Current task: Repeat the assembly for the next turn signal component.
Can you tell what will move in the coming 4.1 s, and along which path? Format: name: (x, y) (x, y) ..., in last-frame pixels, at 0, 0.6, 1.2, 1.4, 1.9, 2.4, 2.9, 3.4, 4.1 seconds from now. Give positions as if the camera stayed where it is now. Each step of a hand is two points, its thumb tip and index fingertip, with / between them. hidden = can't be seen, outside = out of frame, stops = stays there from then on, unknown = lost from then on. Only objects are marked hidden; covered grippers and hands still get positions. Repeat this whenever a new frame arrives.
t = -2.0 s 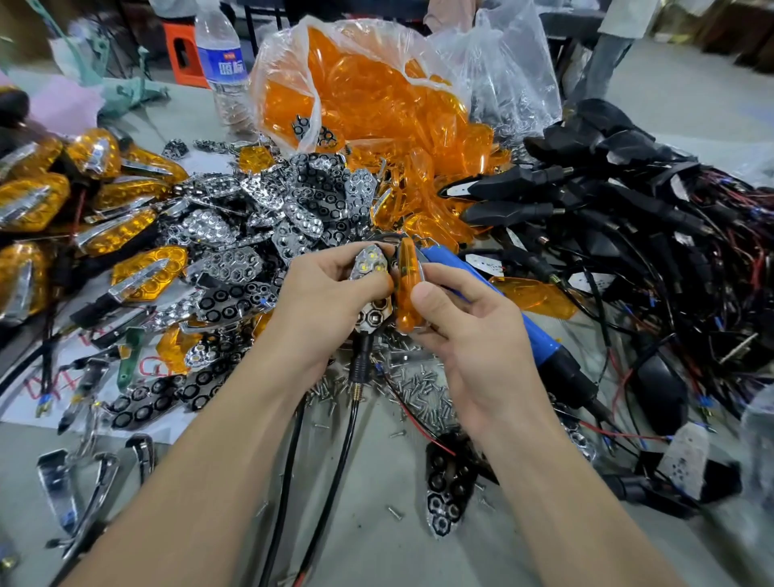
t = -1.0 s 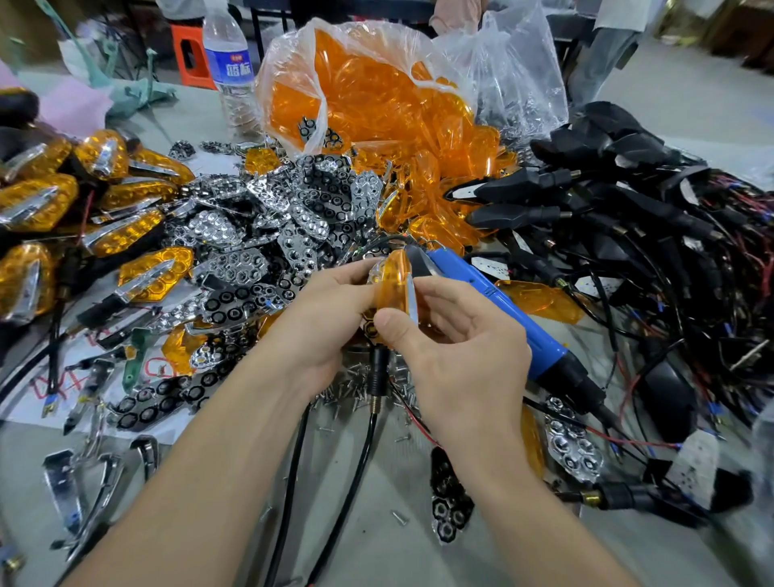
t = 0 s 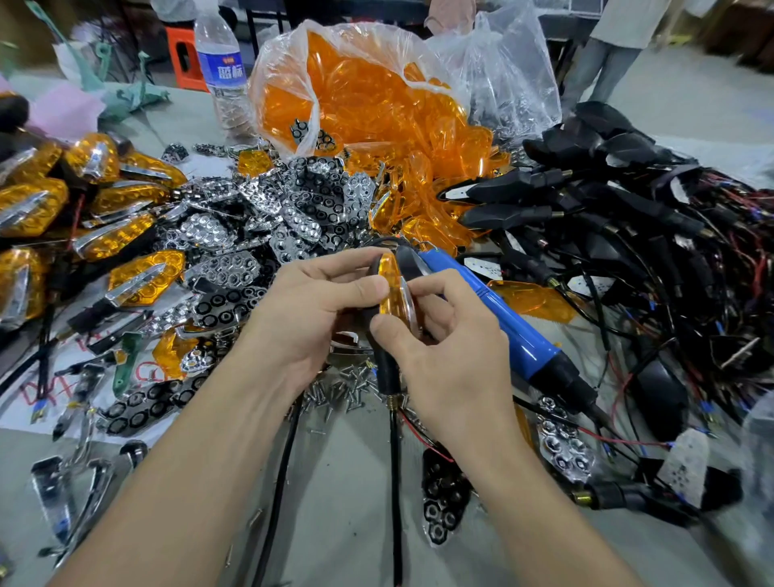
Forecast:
black turn signal housing with reflector and cable: (382, 309) (388, 304) (391, 300) (388, 309) (376, 308) (387, 294) (387, 280) (390, 278) (401, 273)
amber lens with chrome stripe: (395, 297) (404, 292) (395, 290) (391, 302) (379, 302) (395, 282) (408, 277) (410, 267) (414, 249)
left hand: (385, 292)/(392, 259) (399, 302)/(406, 260) (390, 271)/(406, 246) (389, 245)/(418, 259) (378, 243)/(402, 266) (392, 268)/(413, 250) (396, 283)/(387, 236) (386, 250)/(384, 231) (402, 262)/(390, 192)
right hand: (372, 321)/(394, 303) (383, 321)/(396, 262) (381, 305)/(376, 286) (377, 315)/(371, 302) (364, 330)/(362, 311) (412, 290)/(366, 300) (373, 325)/(384, 297) (382, 311)/(378, 310) (386, 308)/(384, 275)

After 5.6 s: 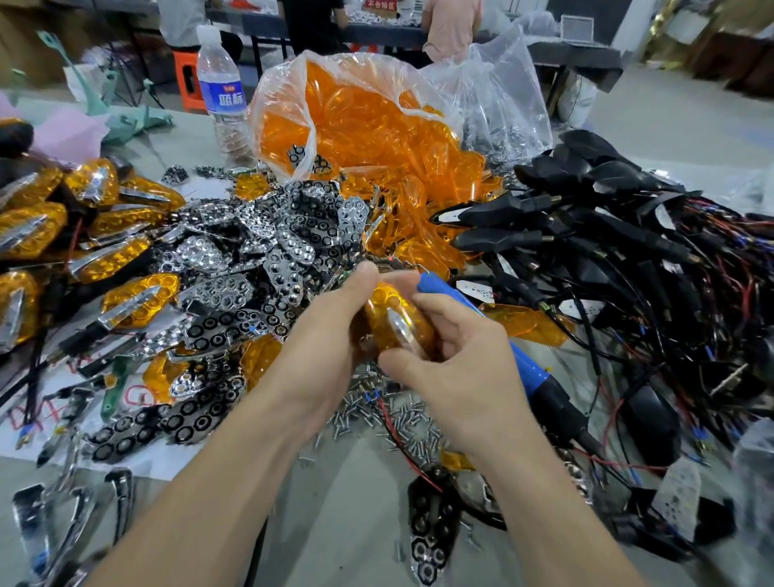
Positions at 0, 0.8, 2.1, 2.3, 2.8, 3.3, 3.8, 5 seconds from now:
black turn signal housing with reflector and cable: (389, 324) (358, 336) (408, 309) (407, 314) (418, 309) (409, 307) (393, 298) (379, 328)
amber lens with chrome stripe: (398, 322) (362, 331) (391, 321) (388, 317) (396, 309) (388, 301) (373, 298) hidden
left hand: (378, 261)/(421, 283) (330, 266)/(362, 295) (389, 310)/(395, 261) (388, 318)/(395, 267) (398, 304)/(402, 257) (407, 339)/(396, 266) (426, 316)/(420, 272) (372, 292)/(404, 292)
right hand: (382, 362)/(387, 308) (360, 365)/(365, 308) (402, 334)/(396, 290) (400, 342)/(398, 293) (402, 359)/(397, 290) (403, 348)/(401, 279) (395, 350)/(407, 272) (403, 345)/(396, 335)

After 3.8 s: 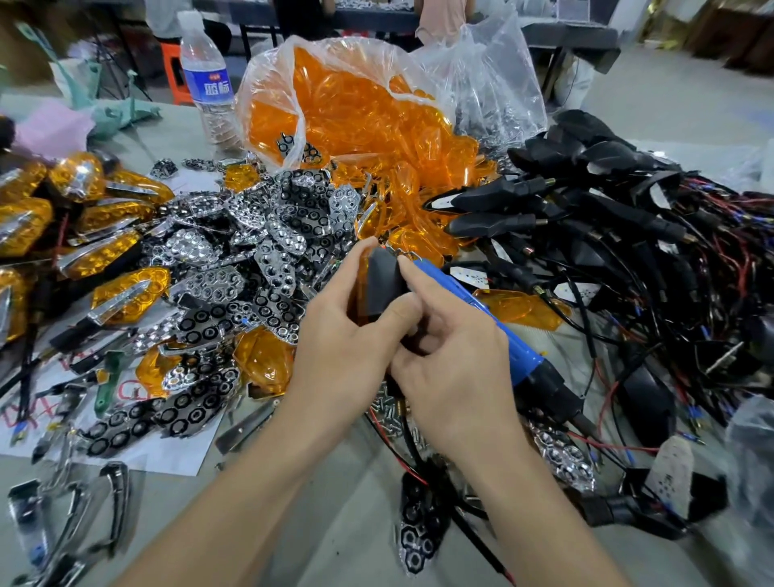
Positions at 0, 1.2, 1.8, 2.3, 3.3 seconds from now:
black turn signal housing with reflector and cable: (383, 284) (371, 316) (384, 332) (386, 343) (230, 265)
blue electric screwdriver: (513, 351) (513, 351) (513, 351) (513, 351) (631, 123)
left hand: (416, 301)/(409, 257) (363, 280)/(396, 279) (387, 292)/(424, 295) (406, 292)/(431, 308) (223, 233)/(260, 235)
right hand: (387, 337)/(398, 257) (396, 332)/(387, 321) (400, 318)/(409, 325) (393, 292)/(430, 349) (545, 179)/(613, 135)

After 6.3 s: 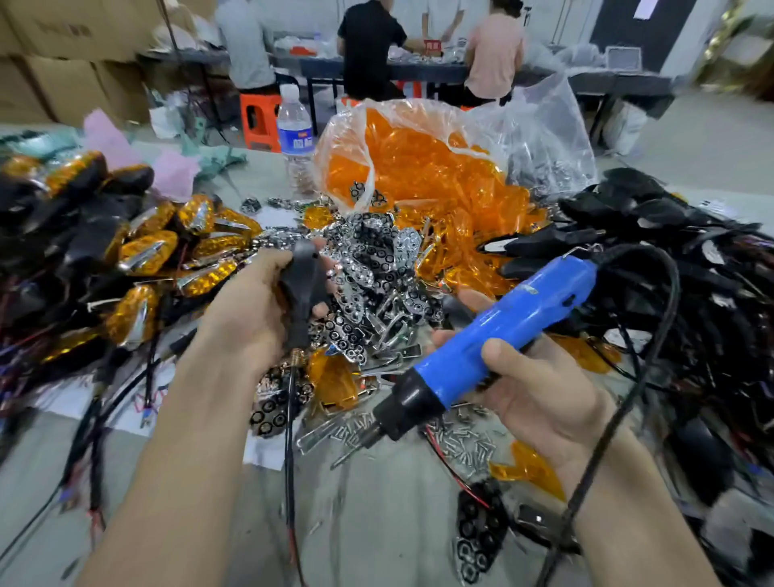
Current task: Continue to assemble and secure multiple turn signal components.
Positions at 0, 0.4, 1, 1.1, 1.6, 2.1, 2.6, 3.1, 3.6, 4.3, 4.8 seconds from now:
black turn signal housing with reflector and cable: (304, 278) hidden hidden hidden (228, 278) stops
blue electric screwdriver: (484, 345) (473, 353) (437, 377) (434, 412) stops
amber lens: hidden hidden hidden hidden hidden hidden hidden hidden (468, 281) (432, 284) (360, 309)
chrome reflector plate: hidden hidden hidden hidden hidden hidden (396, 339) (425, 305) (390, 295) hidden hidden
bunch of chrome trim pieces: (173, 506) (173, 506) (173, 506) (173, 506) (155, 522) (314, 404) (341, 406) hidden hidden hidden hidden
left hand: (294, 258)/(326, 252) (243, 279)/(243, 244) (266, 259)/(273, 239) (277, 262)/(290, 242) (129, 515)/(169, 443) (323, 410)/(298, 347) (360, 326)/(344, 245) (448, 328)/(444, 269) (392, 307)/(378, 271) (406, 296)/(412, 271) (363, 307)/(367, 297)
right hand: (463, 356)/(461, 305) (438, 330)/(463, 317) (410, 310)/(437, 302) (347, 334)/(355, 320) (214, 487)/(217, 409) (329, 402)/(309, 386) (421, 329)/(407, 305) (449, 288)/(457, 279) (484, 297)/(470, 264) (446, 285)/(434, 294) (419, 341)/(424, 340)

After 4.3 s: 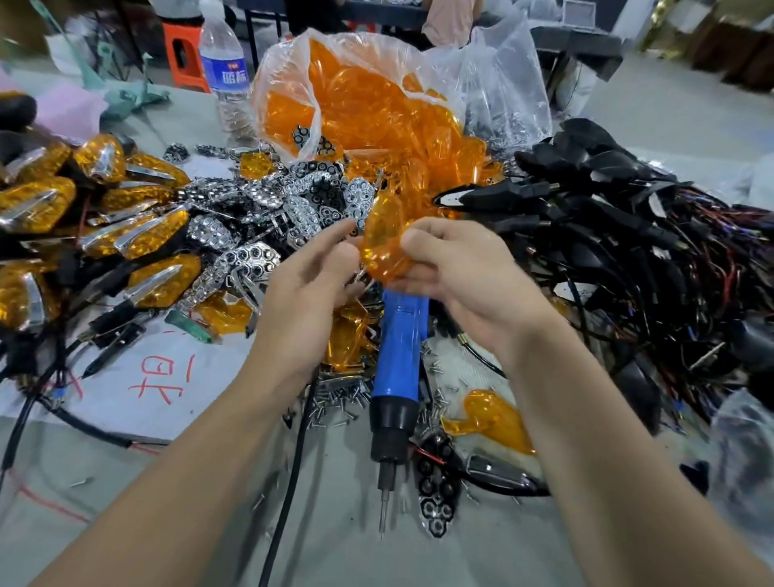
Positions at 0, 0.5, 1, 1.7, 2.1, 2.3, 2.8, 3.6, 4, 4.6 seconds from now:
amber lens: (385, 238) (306, 269) (313, 270) (348, 272) (345, 276) (349, 278) (356, 276) (348, 286) (334, 276) (351, 269)
chrome trim strip: hidden hidden (367, 256) (378, 289) (372, 292) (372, 295) (371, 291) (359, 300) (346, 287) (357, 277)
left hand: (356, 252)/(363, 225) (310, 266)/(314, 255) (318, 269)/(320, 252) (351, 293)/(362, 254) (345, 284)/(368, 267) (347, 283)/(370, 271) (356, 283)/(374, 265) (355, 277)/(371, 274) (338, 264)/(350, 266) (369, 279)/(362, 251)
right hand: (400, 240)/(387, 250) (373, 302)/(377, 300) (388, 262)/(381, 276) (365, 313)/(364, 264) (378, 319)/(364, 268) (375, 301)/(367, 265) (376, 293)/(367, 264) (353, 287)/(360, 284) (350, 316)/(349, 273) (358, 311)/(370, 246)

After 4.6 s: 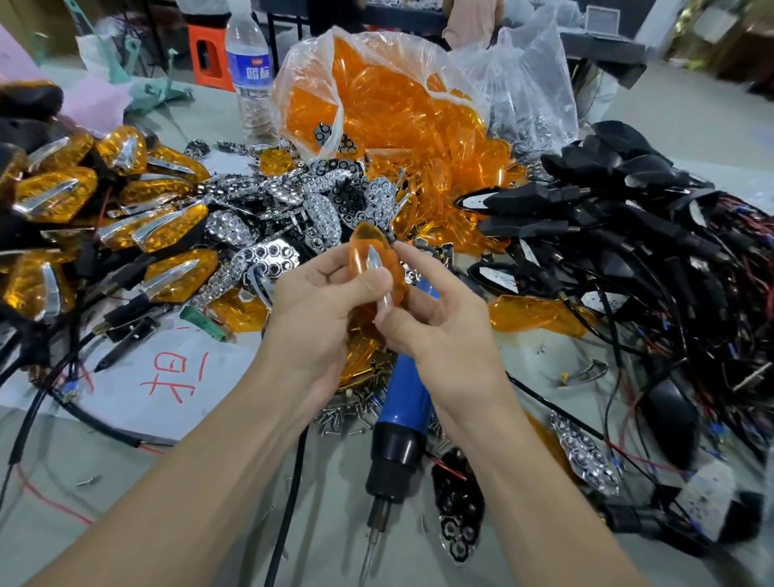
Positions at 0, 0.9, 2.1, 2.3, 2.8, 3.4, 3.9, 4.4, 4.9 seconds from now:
amber lens: (374, 270) (486, 379) (486, 379) (486, 379) (486, 379) (486, 379) hidden hidden hidden
black turn signal housing with white LED board: hidden (469, 295) (348, 268) (360, 275) (285, 264) (264, 269) (323, 281) (347, 294) (349, 304)
chrome reflector plate: hidden hidden hidden hidden hidden hidden (375, 261) (356, 283) (351, 298)
left hand: (392, 281)/(386, 251) (391, 298)/(397, 261) (353, 277)/(363, 242) (355, 261)/(377, 239) (288, 240)/(309, 237) (272, 241)/(297, 241) (325, 252)/(340, 244) (347, 254)/(363, 235) (335, 240)/(377, 263)
right hand: (378, 314)/(393, 246) (469, 326)/(487, 322) (359, 277)/(365, 287) (371, 276)/(371, 309) (380, 286)/(357, 300) (306, 320)/(317, 332) (389, 270)/(388, 267) (363, 292)/(366, 289) (352, 304)/(376, 304)

